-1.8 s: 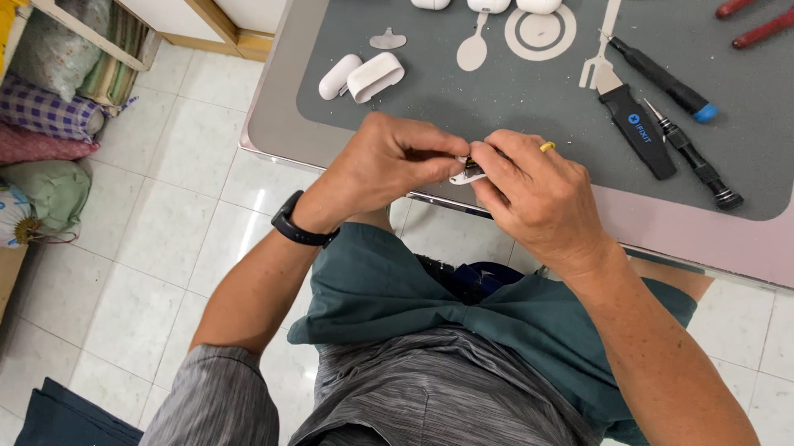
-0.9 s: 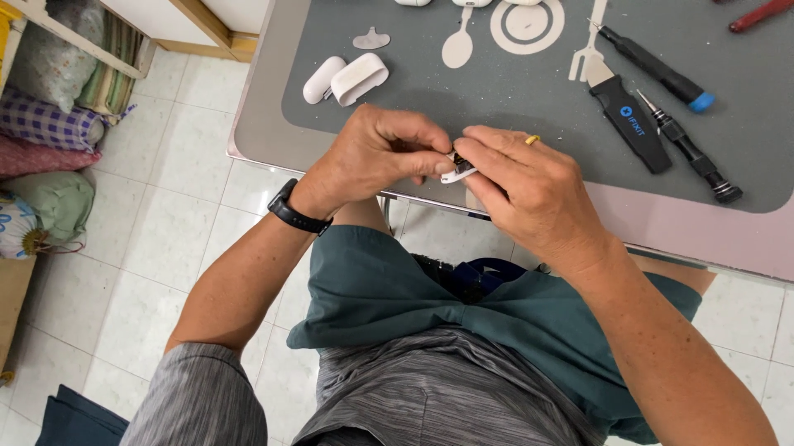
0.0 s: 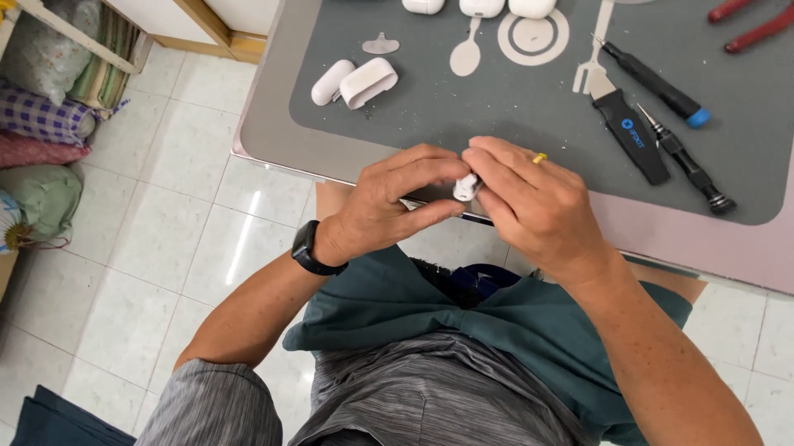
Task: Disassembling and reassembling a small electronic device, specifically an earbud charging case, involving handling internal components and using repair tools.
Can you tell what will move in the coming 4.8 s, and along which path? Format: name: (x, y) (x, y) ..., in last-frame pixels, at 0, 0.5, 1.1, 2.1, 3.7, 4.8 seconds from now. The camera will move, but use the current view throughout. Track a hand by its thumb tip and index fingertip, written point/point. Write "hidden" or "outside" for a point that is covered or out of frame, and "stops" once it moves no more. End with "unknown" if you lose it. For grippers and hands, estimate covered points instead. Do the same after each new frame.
white earbud case insert with red circuit board: (466, 187) (474, 185) (462, 180) (465, 173) (466, 161) (476, 165)
left hand: (464, 205)/(469, 174) (464, 205)/(477, 146) (463, 188)/(473, 146) (466, 183)/(473, 149) (471, 167)/(464, 143) (477, 160)/(493, 158)
right hand: (490, 164)/(473, 155) (475, 186)/(475, 160) (481, 189)/(483, 167) (491, 189)/(493, 157) (365, 116)/(350, 104) (491, 171)/(494, 137)

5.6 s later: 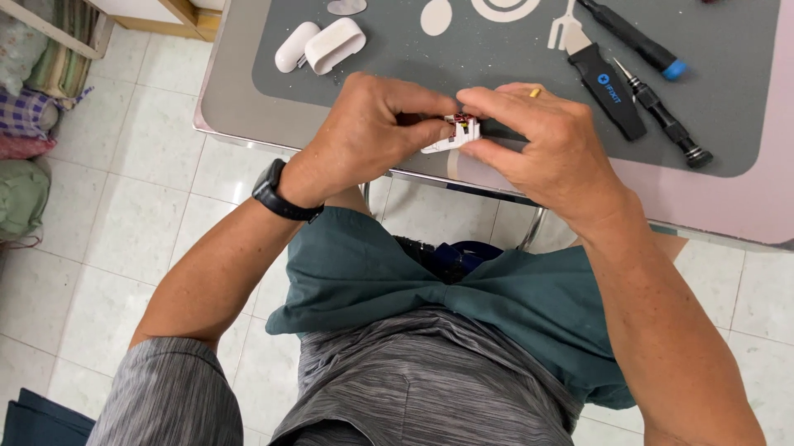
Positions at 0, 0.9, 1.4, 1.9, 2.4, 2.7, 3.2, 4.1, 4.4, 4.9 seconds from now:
white earbud case insert with red circuit board: (453, 134) (451, 141) (447, 135) (454, 131) (458, 117) (460, 117) (460, 120) (468, 115) (472, 111) (476, 112)
left hand: (450, 126)/(464, 119) (443, 160)/(454, 128) (441, 152)/(452, 119) (443, 147)/(442, 112) (444, 134)/(445, 98) (450, 140)/(452, 105) (462, 134)/(462, 117) (465, 119)/(475, 102) (462, 112)/(481, 108) (469, 117)/(484, 108)
right hand: (467, 133)/(463, 107) (461, 140)/(464, 127) (460, 135)/(459, 117) (467, 120)/(478, 127) (473, 121)/(482, 108) (472, 119)/(486, 114) (477, 118)/(484, 104) stops

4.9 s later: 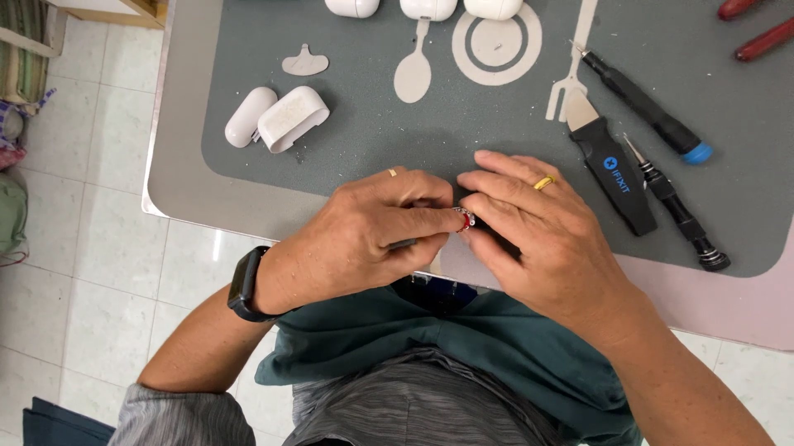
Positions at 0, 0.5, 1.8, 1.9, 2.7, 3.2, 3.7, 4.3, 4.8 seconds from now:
white earbud case insert with red circuit board: (457, 219) (461, 219) (442, 224) (445, 222) (443, 217) (443, 219) (450, 218) (438, 223) (439, 223)
black screwdriver with blue cap: (644, 104) (644, 104) (600, 146) (603, 139) (581, 9) (636, 78) (606, 241) (582, 243) (582, 243)
left hand: (448, 228)/(465, 223) (453, 231)/(462, 220) (428, 245)/(449, 226) (425, 233)/(452, 223) (425, 239)/(453, 219) (428, 240)/(453, 219) (448, 234)/(460, 219) stops
right hand: (463, 214)/(466, 208) (465, 217)/(462, 201) (642, 148)/(622, 96) (616, 141)/(596, 89) outside (651, 69)/outside (630, 243)/(699, 194) (599, 249)/(659, 202) (598, 246)/(655, 202)

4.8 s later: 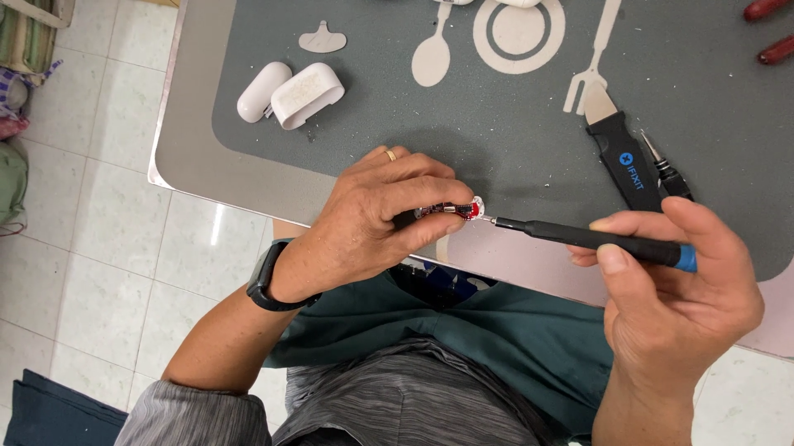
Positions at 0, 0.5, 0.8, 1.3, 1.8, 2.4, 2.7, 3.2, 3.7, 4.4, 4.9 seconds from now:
white earbud case insert with red circuit board: (450, 209) (453, 204) (451, 206) (448, 210) (467, 216) (458, 208) (459, 210) (455, 206) (460, 207) (464, 205) (468, 209)
black screwdriver with blue cap: (592, 239) (593, 239) (594, 240) (732, 128) (701, 142) stops
black precision screwdriver with silver rings: (670, 178) (670, 178) (670, 178) (670, 178) (670, 178) (670, 178) (670, 178) (746, 223) (679, 270) (588, 248) (576, 243)
left hand: (464, 220)/(471, 205) (452, 203)/(477, 212) (437, 195)/(477, 210) (446, 210)/(471, 216) (453, 227)/(483, 227) (456, 219)/(477, 222) (446, 210)/(477, 219) (451, 213)/(470, 220) (457, 222)/(474, 220) (458, 219)/(475, 214) (458, 219)/(479, 213)
right hand: (608, 243)/(670, 200) (603, 243)/(659, 201) (604, 243)/(663, 202) (726, 140)/(759, 118) (325, 265)/(335, 285) (336, 253)/(342, 263) (415, 375)/(414, 363) (759, 254)/(787, 251) (667, 259)/(667, 218) (582, 225)/(608, 211) (563, 224)/(603, 200)

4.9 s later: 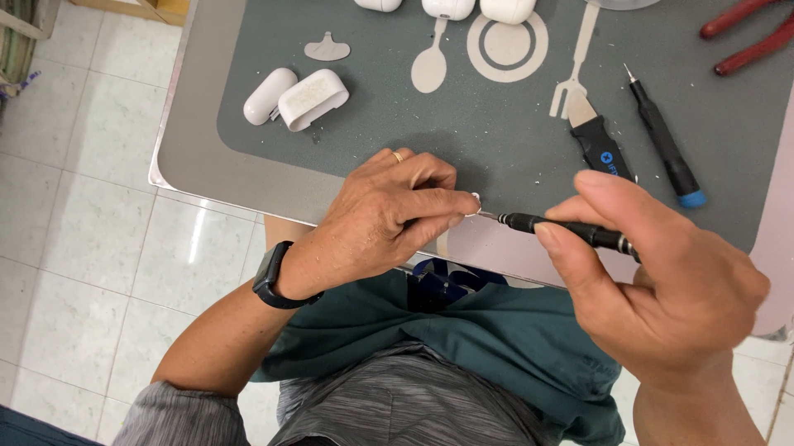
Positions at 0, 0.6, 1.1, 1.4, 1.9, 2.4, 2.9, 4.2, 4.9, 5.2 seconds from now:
white earbud case insert with red circuit board: (466, 202) (470, 203) (469, 205) (467, 214) (465, 218) (458, 220) stops
black precision screwdriver with silver rings: (564, 230) (556, 227) (530, 228) (516, 221) (511, 201) (505, 199) (494, 193) hidden (495, 201) (499, 204)
left hand: (457, 211)/(476, 205) (461, 210)/(479, 208) (460, 213)/(478, 209) (459, 217)/(476, 202) (459, 221)/(477, 206) (453, 217)/(461, 213) (451, 217)/(469, 205) stops
right hand: (554, 209)/(590, 184) (549, 200)/(578, 181) (520, 206)/(534, 198) (501, 221)/(495, 191) (508, 205)/(470, 166) (460, 209)/(491, 180) (482, 198)/(520, 185) (485, 210)/(574, 214) (496, 219)/(538, 192) (506, 217)/(552, 203)

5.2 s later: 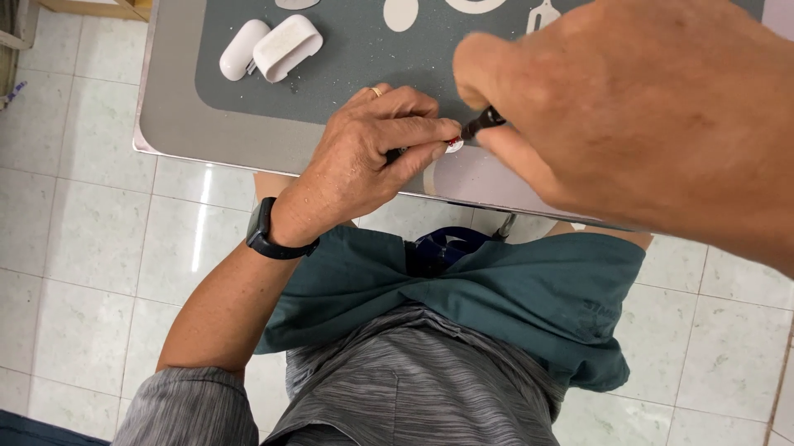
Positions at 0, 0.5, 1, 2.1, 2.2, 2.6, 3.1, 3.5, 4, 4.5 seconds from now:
white earbud case insert with red circuit board: (450, 145) (445, 149) (446, 148) (430, 148) (430, 148) (433, 140) (433, 142) (433, 140) (436, 123) (435, 116)
black precision screwdriver with silver rings: (489, 119) (483, 122) (486, 114) (488, 112) (492, 111) (502, 117) (493, 114) (531, 99) (518, 66) (518, 66)
left hand: (445, 143)/(461, 132) (443, 143)/(459, 134) (435, 145)/(453, 135) (413, 169)/(461, 131) (416, 164)/(459, 131) (415, 155)/(420, 124) (413, 150)/(419, 139) (421, 163)/(424, 136) (411, 135)/(419, 109) (403, 140)/(420, 123)
right hand: (498, 132)/(541, 106) (463, 147)/(556, 116) (448, 133)/(569, 115) (459, 135)/(558, 110) (466, 129)/(547, 103) (514, 114)/(544, 103) (482, 136)/(560, 109) (508, 94)/(538, 108) (533, 107)/(523, 114) (617, 165)/(628, 126)

